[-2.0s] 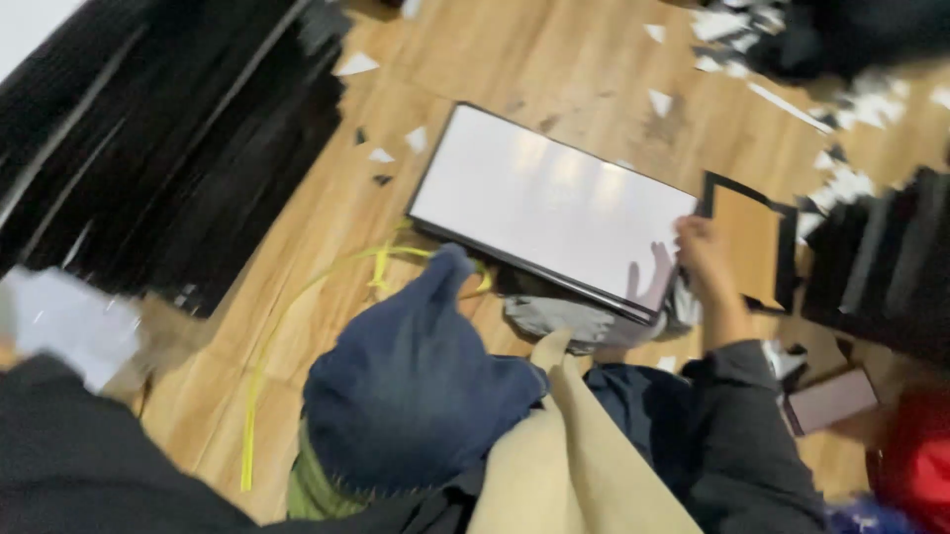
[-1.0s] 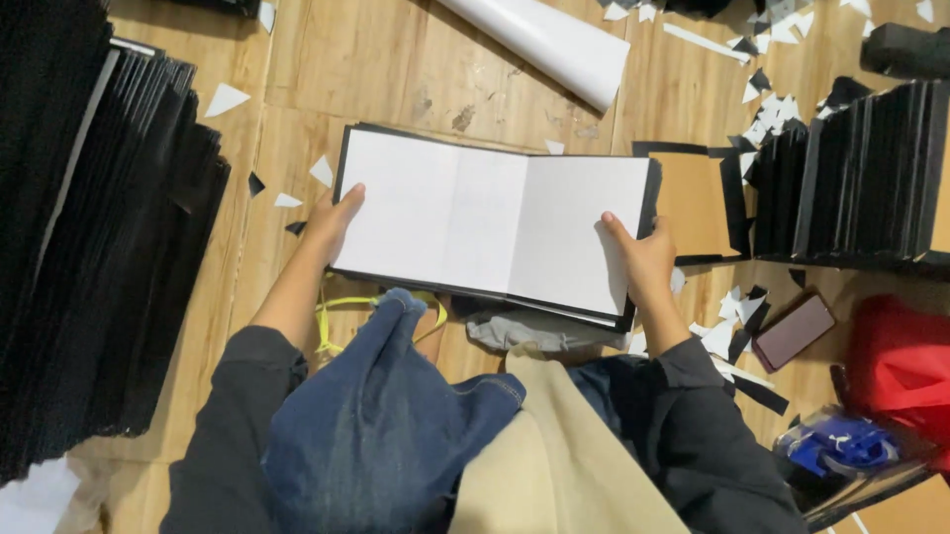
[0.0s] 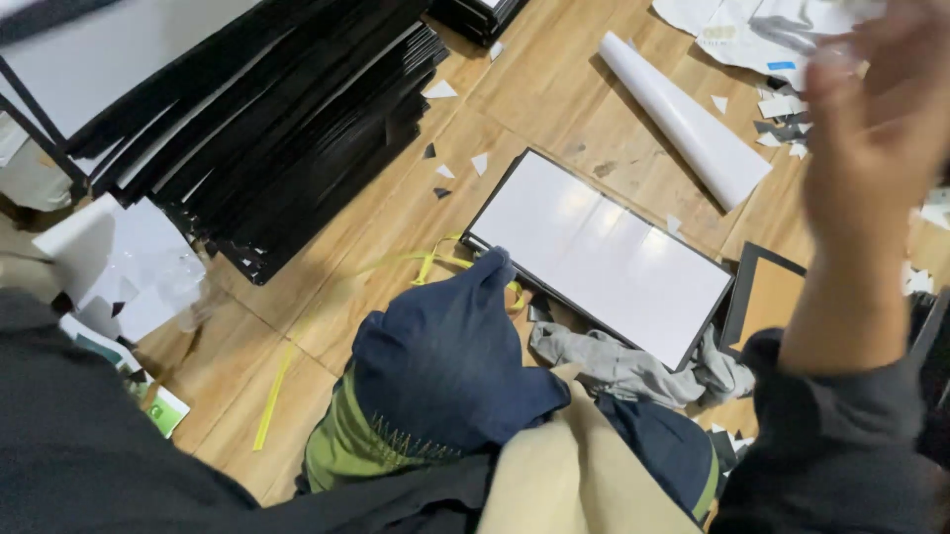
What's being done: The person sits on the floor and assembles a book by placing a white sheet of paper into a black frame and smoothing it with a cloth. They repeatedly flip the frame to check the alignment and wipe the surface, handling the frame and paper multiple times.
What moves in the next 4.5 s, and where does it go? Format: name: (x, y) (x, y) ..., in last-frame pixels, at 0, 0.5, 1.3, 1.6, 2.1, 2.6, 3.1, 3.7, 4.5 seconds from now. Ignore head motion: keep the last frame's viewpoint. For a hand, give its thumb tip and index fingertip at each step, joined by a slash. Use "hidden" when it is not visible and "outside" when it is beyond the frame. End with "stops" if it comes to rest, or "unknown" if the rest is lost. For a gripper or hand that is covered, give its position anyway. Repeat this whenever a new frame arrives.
stack of white-lined black covers: (126, 52) (254, 4) hidden hidden hidden hidden hidden hidden hidden
stack of white-lined black covers: (597, 255) (598, 254) (595, 249) (597, 236) outside outside hidden hidden hidden
brown cardboard cover with black border: (769, 297) (769, 297) (769, 297) (769, 297) (769, 297) (769, 297) (769, 297) (795, 291) (570, 211)
left hand: (538, 361)/(488, 277) (574, 359)/(502, 252) (504, 190)/(487, 183) (481, 177)/(465, 176) (532, 358)/(476, 250) (554, 340)/(489, 234) (518, 163)/(509, 115) (514, 214)/(507, 184) (514, 189)/(512, 177)
right hand: (819, 48)/(854, 46) (685, 297)/(710, 301) (688, 289)/(706, 306) (709, 318)/(742, 330) (943, 28)/(807, 10) (743, 250)/(740, 248) (703, 309)/(741, 307) (788, 343)/(784, 351) (537, 293)/(565, 279)

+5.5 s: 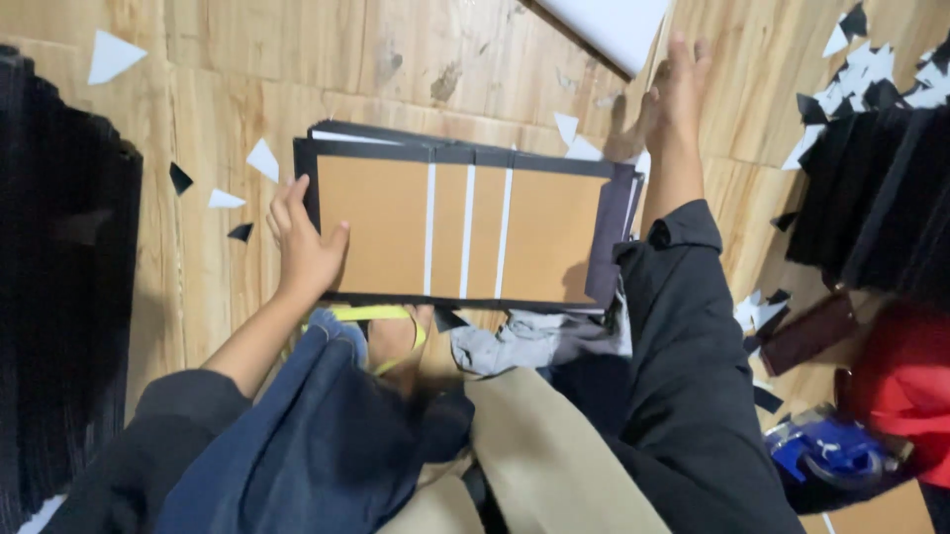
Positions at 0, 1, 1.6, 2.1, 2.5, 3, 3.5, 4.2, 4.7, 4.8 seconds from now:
brown cardboard cover with black border: (463, 227) (460, 230) (453, 274) stops
glossy white paper sheet: (612, 25) (494, 48) (496, 56) (585, 169) (651, 195) (460, 238) (458, 231) (446, 203) (450, 202) (453, 200)
left hand: (341, 228)/(304, 180) (343, 139)/(339, 95) (311, 95)/(299, 60) (229, 39)/(237, 37) unknown
right hand: (679, 37)/(702, 38) (616, 102)/(625, 59) (612, 55)/(610, 35) (754, 326)/(767, 300) (895, 322)/(881, 317) (648, 239)/(650, 218) (618, 229)/(622, 208) (602, 200)/(600, 173) stops

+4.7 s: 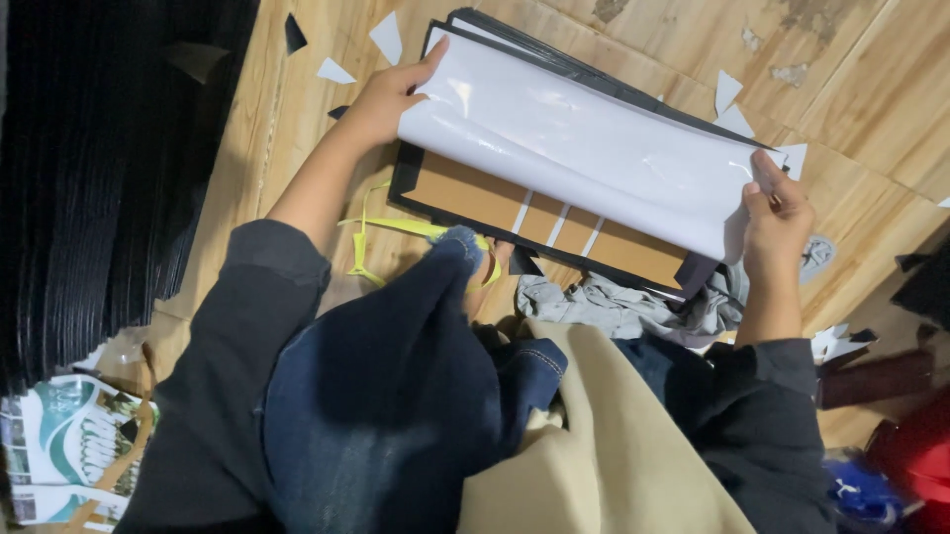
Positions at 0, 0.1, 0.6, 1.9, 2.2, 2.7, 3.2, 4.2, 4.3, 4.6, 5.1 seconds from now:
glossy white paper sheet: (579, 145) (581, 143) (576, 142) (577, 139) (590, 144) (579, 168) (582, 169) (590, 174) stops
grey cloth: (631, 307) (631, 307) (631, 307) (631, 307) (631, 307) (631, 307) (656, 311) (621, 288) (640, 288) (691, 318) (600, 197)
left hand: (422, 97)/(444, 39) (426, 100)/(444, 43) (423, 105)/(450, 46) (454, 56)/(448, 55) (596, 143)/(621, 117) (582, 206)/(617, 130) (508, 220)/(468, 134) (477, 211)/(499, 170) (480, 210)/(498, 169) (491, 201)/(513, 152) (533, 147)/(545, 60)
right hand: (750, 184)/(762, 156) (748, 186)/(760, 157) (746, 189)/(760, 158) (733, 181)/(764, 160) (693, 178)/(704, 160) (551, 279)/(547, 244) (734, 284)/(781, 255) (614, 250)/(624, 217) (659, 267)/(682, 237) (821, 285)/(845, 274) (547, 132)/(560, 80)

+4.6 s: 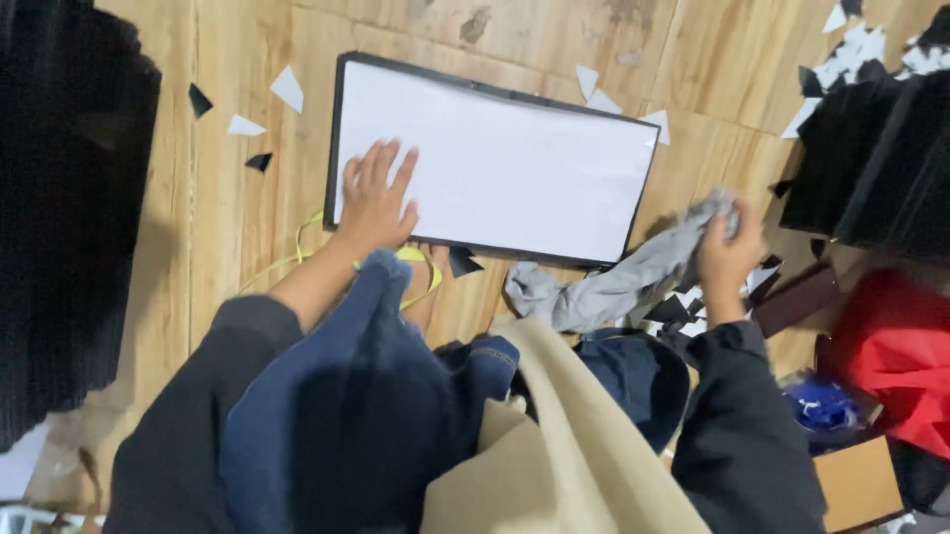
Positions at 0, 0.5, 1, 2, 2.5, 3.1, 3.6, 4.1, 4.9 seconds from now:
grey cloth: (623, 277) (510, 169) (579, 218) (434, 196) (419, 186) (593, 237) (542, 248) (545, 182) (544, 263)
left hand: (413, 202)/(420, 152) (437, 146)/(427, 71) (396, 113)/(375, 62) (349, 203)/(324, 152) (362, 212)/(351, 168) (361, 211)/(355, 167) (397, 224)/(393, 175) (406, 234)/(413, 186) (406, 233)/(414, 186)
right hand: (709, 212)/(724, 198) (446, 131)/(444, 84) (616, 147)/(641, 106) (363, 207)/(334, 162) (373, 162)/(345, 123) (615, 219)/(635, 180) (501, 244)/(491, 217) (490, 136)/(502, 106) (487, 253)/(489, 225)

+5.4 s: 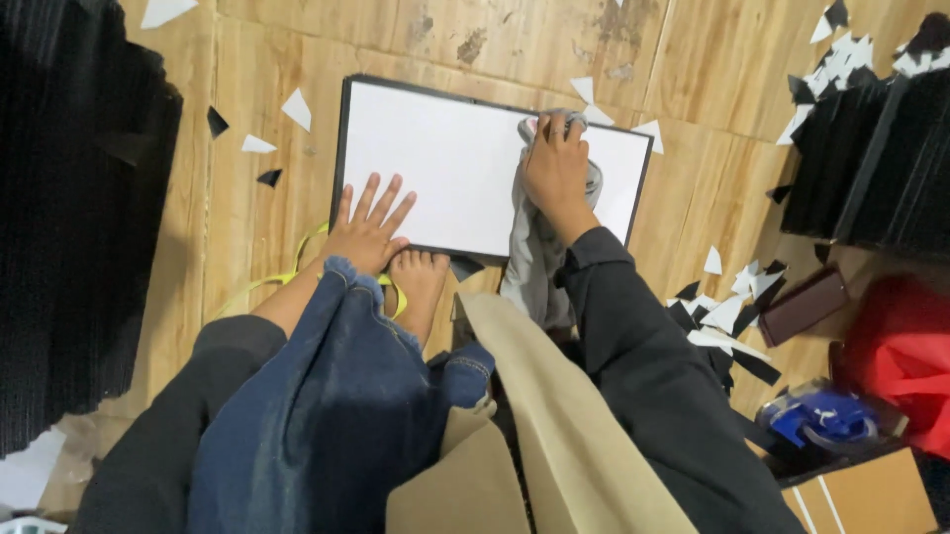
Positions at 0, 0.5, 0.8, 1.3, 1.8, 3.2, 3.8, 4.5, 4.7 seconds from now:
brown cardboard cover with black border: (487, 178) (487, 178) (487, 178) (487, 178) (477, 177) (510, 202) (510, 202) hidden hidden
grey cloth: (542, 215) (509, 247) (487, 190) (508, 292) (608, 260) hidden (681, 267) (716, 281) (716, 281)
brown cardboard cover with black border: hidden hidden hidden hidden outside (750, 239) (430, 179) (498, 181) (498, 183)
left hand: (406, 242)/(414, 197) (408, 242)/(416, 197) (406, 241)/(414, 196) (385, 224)/(375, 184) (368, 202)/(325, 169) (357, 121)/(416, 101) (317, 141)/(298, 109) (379, 134)/(349, 89) (383, 137)/(352, 91)
right hand: (532, 154)/(546, 125) (470, 252)/(468, 213) (458, 143)/(468, 117) (474, 266)/(474, 250) (712, 239)/(729, 246) (738, 348)/(739, 267) (665, 249)/(674, 257) (699, 103)/(709, 95) (755, 41)/(783, 52)

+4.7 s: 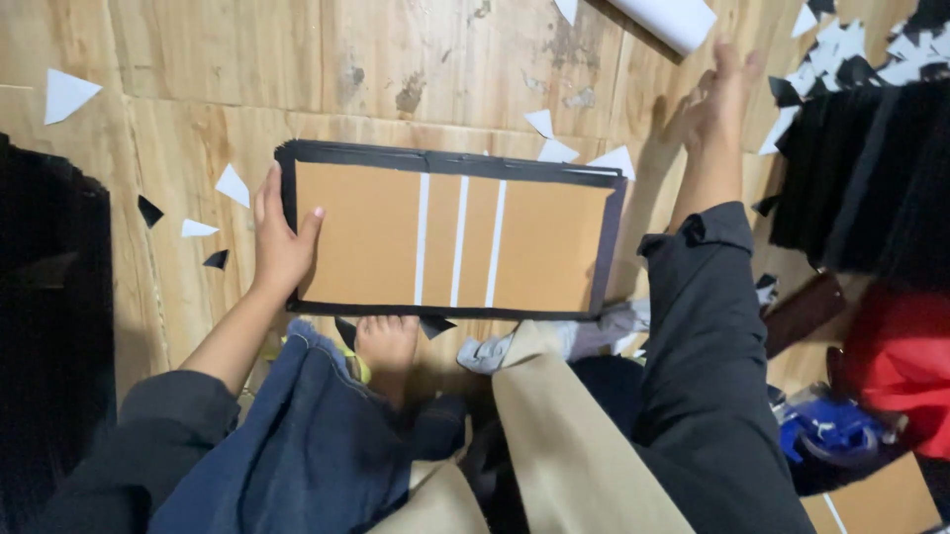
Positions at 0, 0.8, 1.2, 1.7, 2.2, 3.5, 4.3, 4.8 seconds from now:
glossy white paper sheet: (665, 18) (428, 234) (461, 335) (413, 382) (431, 373) (352, 312) (409, 285) (439, 252)
left hand: (316, 209)/(274, 166) (434, 236)/(446, 215) (472, 288)/(481, 275) (478, 348)/(459, 317) (466, 332)/(467, 307) unknown
right hand: (722, 50)/(758, 52) (498, 329)/(492, 335) (556, 419)/(525, 397) (593, 408)/(627, 368) (541, 436)/(523, 433) (564, 389)/(563, 361) (580, 268)/(578, 243) (606, 241)/(602, 215)

